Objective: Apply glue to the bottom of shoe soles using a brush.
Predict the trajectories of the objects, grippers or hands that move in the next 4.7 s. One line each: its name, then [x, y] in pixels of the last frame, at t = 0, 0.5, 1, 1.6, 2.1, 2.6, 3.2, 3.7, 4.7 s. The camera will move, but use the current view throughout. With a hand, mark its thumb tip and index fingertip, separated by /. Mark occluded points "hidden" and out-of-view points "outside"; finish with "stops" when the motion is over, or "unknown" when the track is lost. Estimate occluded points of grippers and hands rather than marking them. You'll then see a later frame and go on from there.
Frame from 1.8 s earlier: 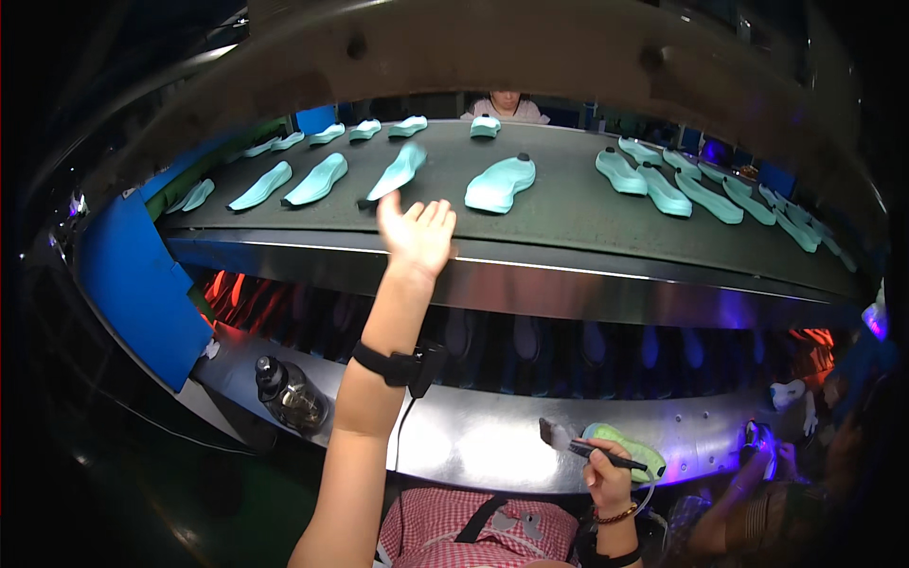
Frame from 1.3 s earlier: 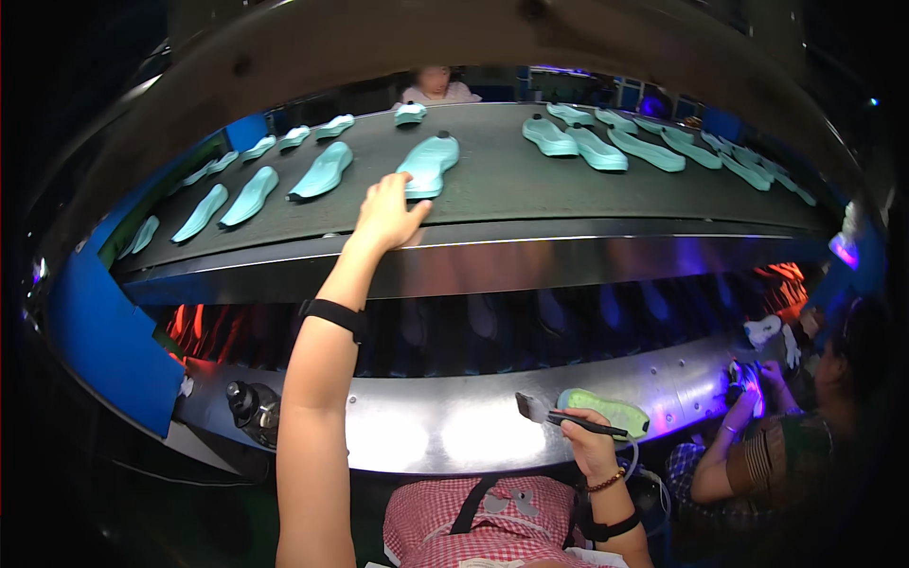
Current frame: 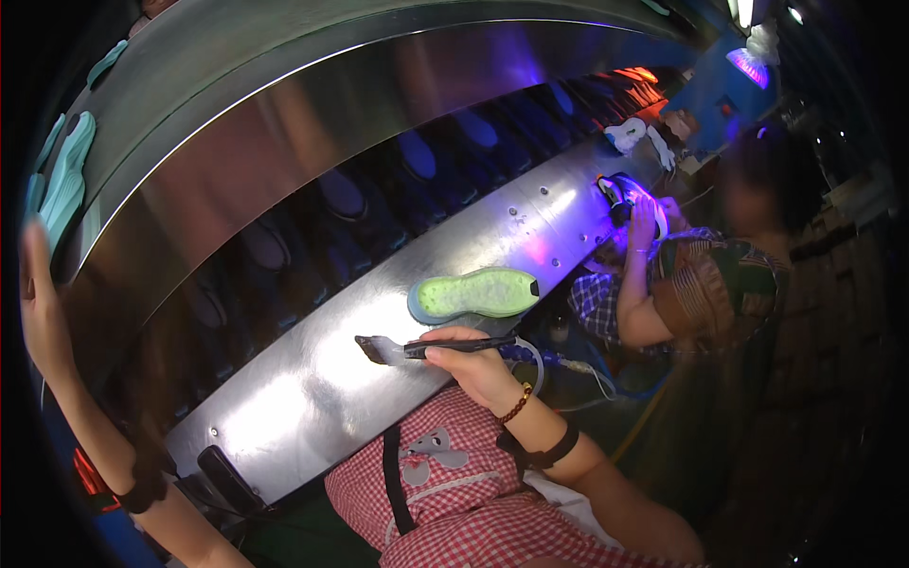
black-handled glue brush: hidden [437, 341] [438, 341] [437, 323] [427, 398] [348, 370] [369, 426] [390, 444] [413, 461]
turquoise shoe sole: hidden hidden [55, 195] [98, 375] [350, 413] [353, 421] [342, 426] [266, 463] [303, 395]

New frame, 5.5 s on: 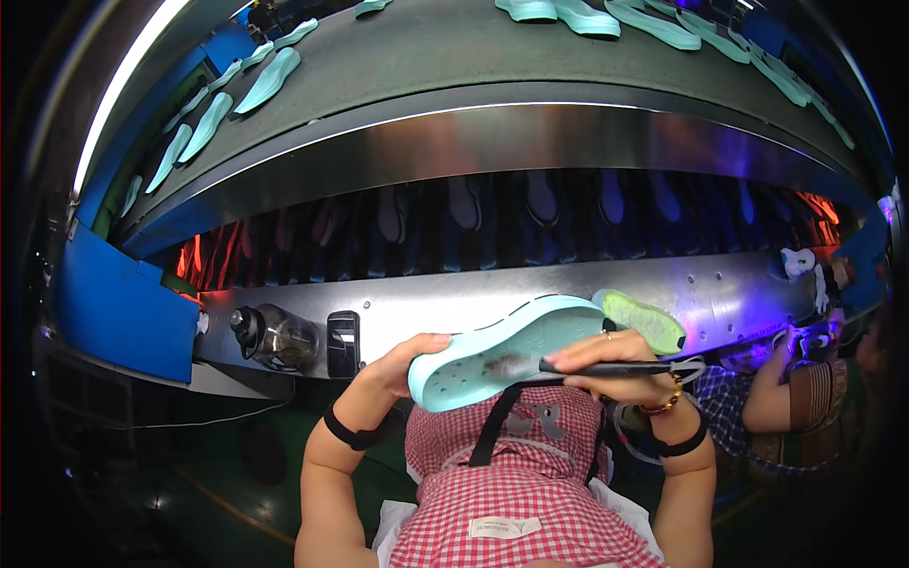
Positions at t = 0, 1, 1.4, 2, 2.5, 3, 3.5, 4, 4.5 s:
black-handled glue brush: [571, 368] [540, 350] [544, 409] [542, 370] [544, 375] [566, 397] [591, 373] [595, 323] [625, 328]
turquoise shoe sole: [504, 352] [472, 335] [441, 313] [456, 274] [476, 257] [540, 346] [522, 347] [523, 326] [399, 122]
left hand: [442, 337]/[478, 344] [400, 312]/[478, 292] [368, 303]/[443, 265] [405, 313]/[464, 277] [416, 296]/[475, 267] [497, 331]/[528, 336] [492, 336]/[510, 337] [483, 325]/[519, 326] [330, 145]/[408, 127]
right hand: [570, 387]/[561, 368] [526, 360]/[522, 340] [534, 428]/[520, 413] [533, 382]/[527, 365] [536, 389]/[527, 371] [563, 407]/[543, 398] [592, 392]/[571, 381] [587, 327]/[577, 315] [627, 336]/[616, 323]

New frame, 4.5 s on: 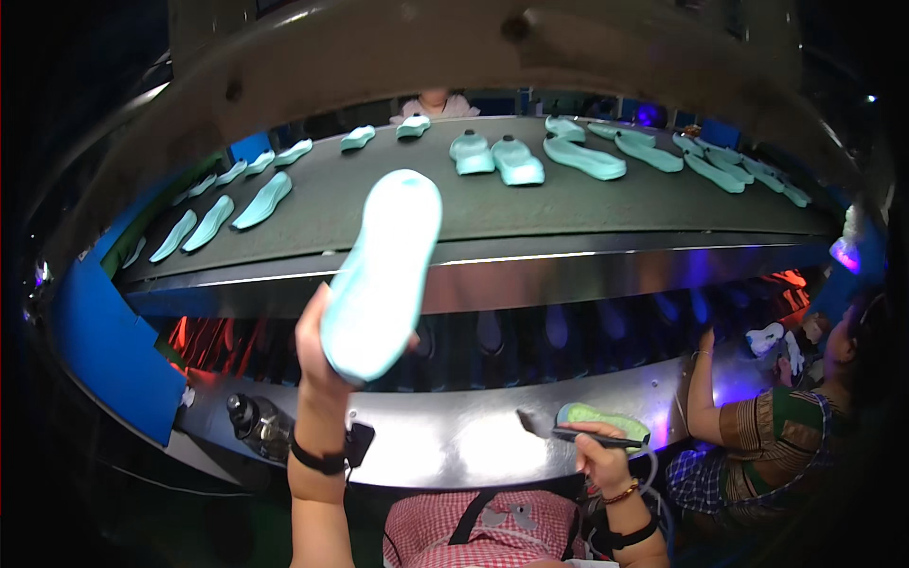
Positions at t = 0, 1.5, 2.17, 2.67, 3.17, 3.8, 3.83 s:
black-handled glue brush: [577, 433] [582, 424] [524, 426] [513, 480] [516, 442] [518, 470] [515, 477]
turquoise shoe sole: [381, 275] [313, 204] stops
turquoise shoe sole: [472, 152] [407, 233] [471, 447] [448, 434] [462, 441] [410, 416] [409, 417]
left hand: [326, 288]/[387, 278] [396, 249]/[382, 237] [429, 427]/[481, 418] [404, 416]/[457, 406] [410, 415]/[471, 405] [344, 423]/[415, 384] [343, 423]/[415, 384]
right hand: [579, 440]/[569, 430] [575, 434]/[576, 418] [523, 429]/[520, 416] [500, 486]/[493, 477] [503, 466]/[494, 452] [516, 480]/[506, 464] [518, 484]/[506, 469]

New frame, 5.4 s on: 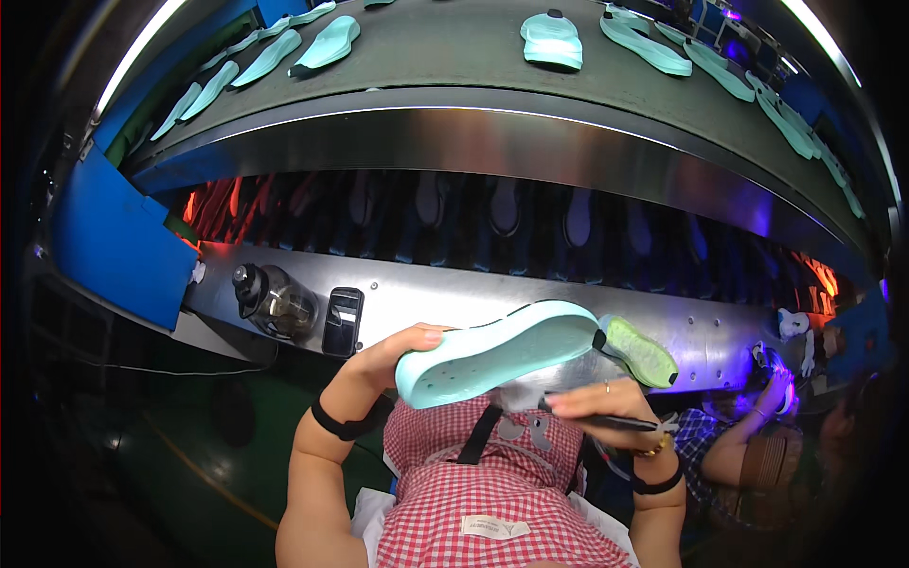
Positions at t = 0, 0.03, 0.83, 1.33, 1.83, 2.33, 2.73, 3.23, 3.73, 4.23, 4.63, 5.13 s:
black-handled glue brush: [571, 410] [572, 419] [544, 369] [554, 399] [547, 382] [545, 389] [560, 423] [572, 412] [558, 369] [553, 353] [583, 322] [535, 331]
turquoise shoe sole: [497, 354] [491, 353] [478, 339] [448, 313] [498, 280] [504, 262] [555, 351] [536, 360] [547, 338] [538, 323] [523, 307] [513, 313]
left hand: [436, 334]/[478, 334] [428, 321]/[475, 327] [410, 306]/[490, 294] [370, 299]/[461, 275] [432, 315]/[494, 288] [427, 301]/[498, 276] [505, 328]/[539, 326] [511, 349]/[526, 344] [504, 326]/[526, 320] [500, 325]/[517, 312] [488, 314]/[509, 297] [492, 307]/[510, 302]
right hand: [571, 422]/[563, 408] [569, 428]/[561, 414] [532, 385]/[531, 369] [549, 422]/[541, 405] [533, 399]/[531, 380] [534, 407]/[527, 388] [551, 429]/[538, 420] [577, 419]/[560, 411] [549, 375]/[539, 365] [531, 352]/[526, 351] [573, 317]/[565, 314] [522, 332]/[531, 308]

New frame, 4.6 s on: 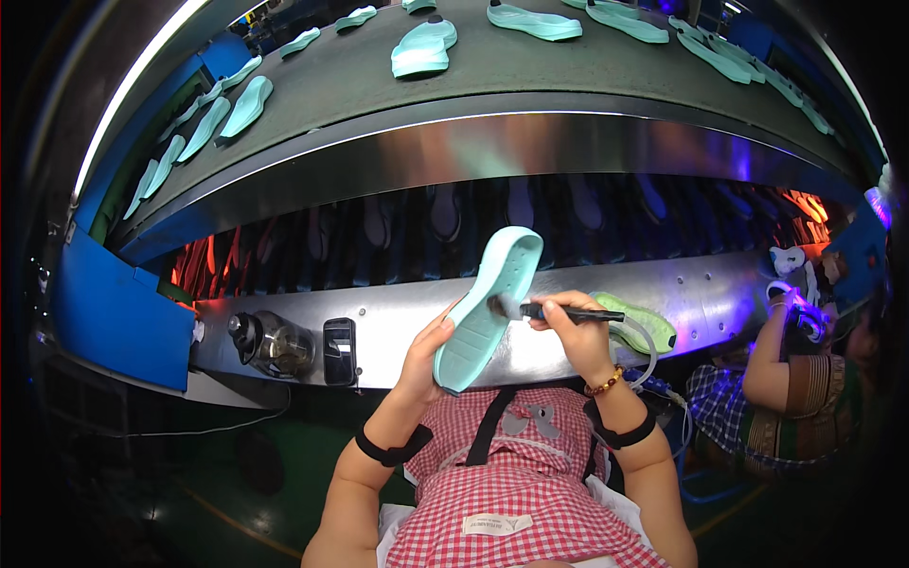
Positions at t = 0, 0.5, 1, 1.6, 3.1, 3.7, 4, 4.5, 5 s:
black-handled glue brush: [554, 311] [508, 329] [604, 304] [605, 299] [555, 304] [556, 328] [553, 339] [570, 373] [548, 365]
turquoise shoe sole: [487, 308] [483, 315] [413, 177] [314, 79] stops
turquoise shoe sole: [423, 48] [423, 48] [423, 48] [412, 50] [515, 350] [507, 344] [498, 333] [442, 310] [484, 275]
left hand: [455, 322]/[476, 300] [462, 313]/[482, 304] [334, 233]/[394, 195] [428, 77]/[406, 64] [471, 320]/[531, 319] [451, 314]/[514, 306] [439, 307]/[508, 297] [368, 322]/[443, 274] [436, 323]/[493, 292]
right hand: [542, 308]/[534, 306] [495, 332]/[500, 307] [643, 300]/[609, 292] [642, 297]/[608, 288] [546, 308]/[543, 298] [540, 351]/[536, 334] [536, 369]/[530, 350] [548, 400]/[538, 385] [541, 377]/[531, 360]

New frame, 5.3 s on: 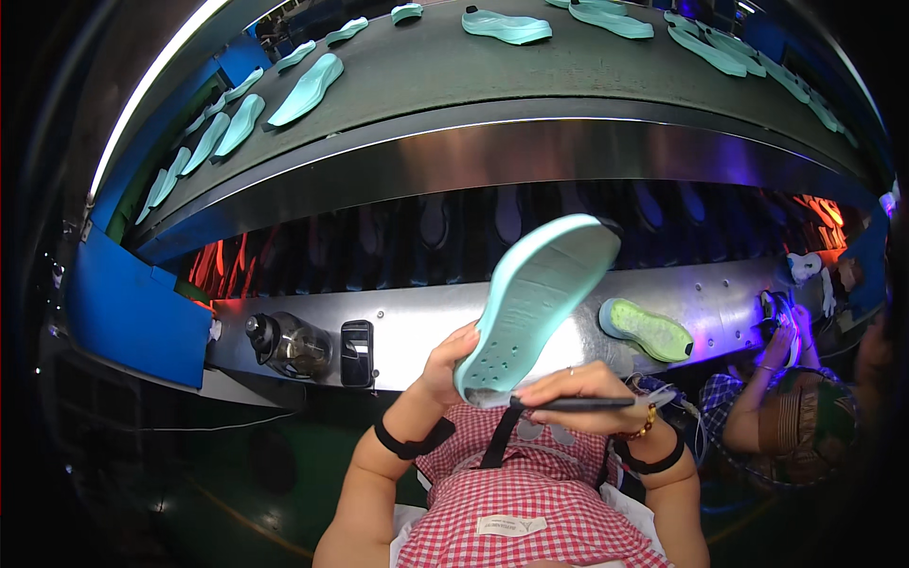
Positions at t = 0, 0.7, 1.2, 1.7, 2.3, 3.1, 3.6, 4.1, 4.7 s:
black-handled glue brush: [547, 403] [587, 422] [576, 411] [543, 371] [571, 396] [543, 369] [549, 368] [547, 403] [596, 374]
turquoise shoe sole: [533, 307] [529, 367] [497, 352] [497, 360] [456, 334] [466, 291] [480, 273] [549, 331] [523, 342]
left hand: [465, 332]/[508, 319] [488, 354]/[519, 366] [424, 336]/[462, 335] [443, 329]/[511, 320] [387, 315]/[464, 284] [414, 329]/[479, 289] [422, 316]/[479, 285] [492, 328]/[530, 324] [499, 337]/[517, 327]
right hand: [548, 410]/[536, 391] [590, 432]/[567, 421] [574, 422]/[562, 406] [539, 380]/[534, 364] [527, 414]/[519, 398] [550, 376]/[540, 360] [544, 381]/[531, 362] [551, 416]/[535, 405] [593, 388]/[576, 377]

